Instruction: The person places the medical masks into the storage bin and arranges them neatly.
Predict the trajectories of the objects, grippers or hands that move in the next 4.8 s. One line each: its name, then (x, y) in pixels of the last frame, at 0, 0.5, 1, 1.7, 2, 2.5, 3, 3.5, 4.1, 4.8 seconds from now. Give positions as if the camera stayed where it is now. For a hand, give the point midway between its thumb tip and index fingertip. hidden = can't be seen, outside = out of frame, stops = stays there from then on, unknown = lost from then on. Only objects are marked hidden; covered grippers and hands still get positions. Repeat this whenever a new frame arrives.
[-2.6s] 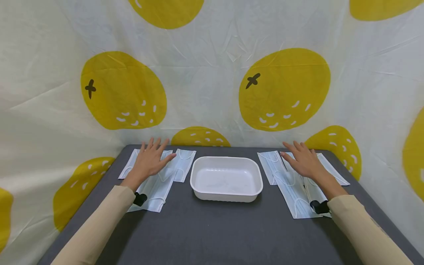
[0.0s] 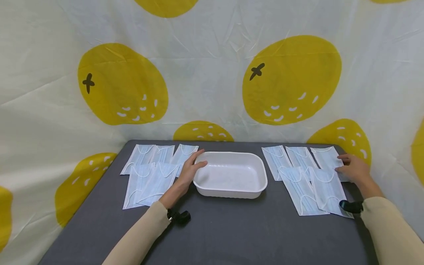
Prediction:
light blue medical mask: (331, 163) (331, 162) (331, 156) (330, 147) (331, 143) (323, 136) (299, 128) (278, 131) (253, 137) (233, 146)

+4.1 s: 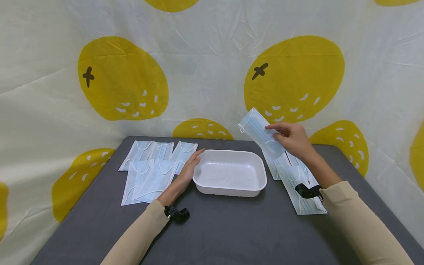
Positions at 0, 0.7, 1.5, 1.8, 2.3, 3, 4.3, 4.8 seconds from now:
light blue medical mask: (262, 134) (242, 142) (228, 164) (226, 167) (227, 171) stops
right hand: (274, 131) (253, 140) (235, 158) (232, 161) (231, 164) (234, 166) stops

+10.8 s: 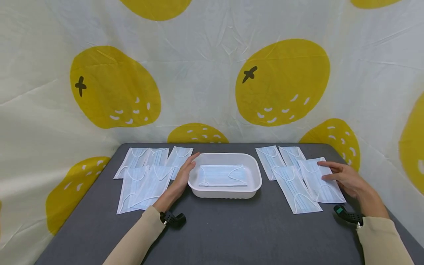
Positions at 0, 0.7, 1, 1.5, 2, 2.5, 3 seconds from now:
light blue medical mask: (321, 180) (322, 171) (322, 167) (313, 163) (297, 159) (278, 151) (258, 148)

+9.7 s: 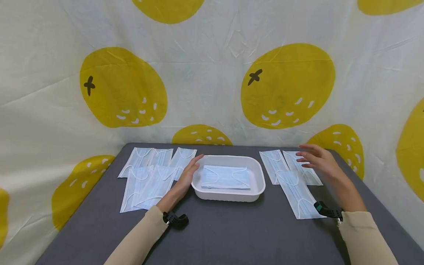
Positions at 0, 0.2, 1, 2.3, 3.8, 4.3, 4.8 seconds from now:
light blue medical mask: (302, 167) (302, 167) (302, 167) (309, 166) (314, 161) (317, 156) (312, 151)
right hand: (306, 151) (310, 153) (322, 168) (321, 170) (325, 162) (327, 157) (323, 151)

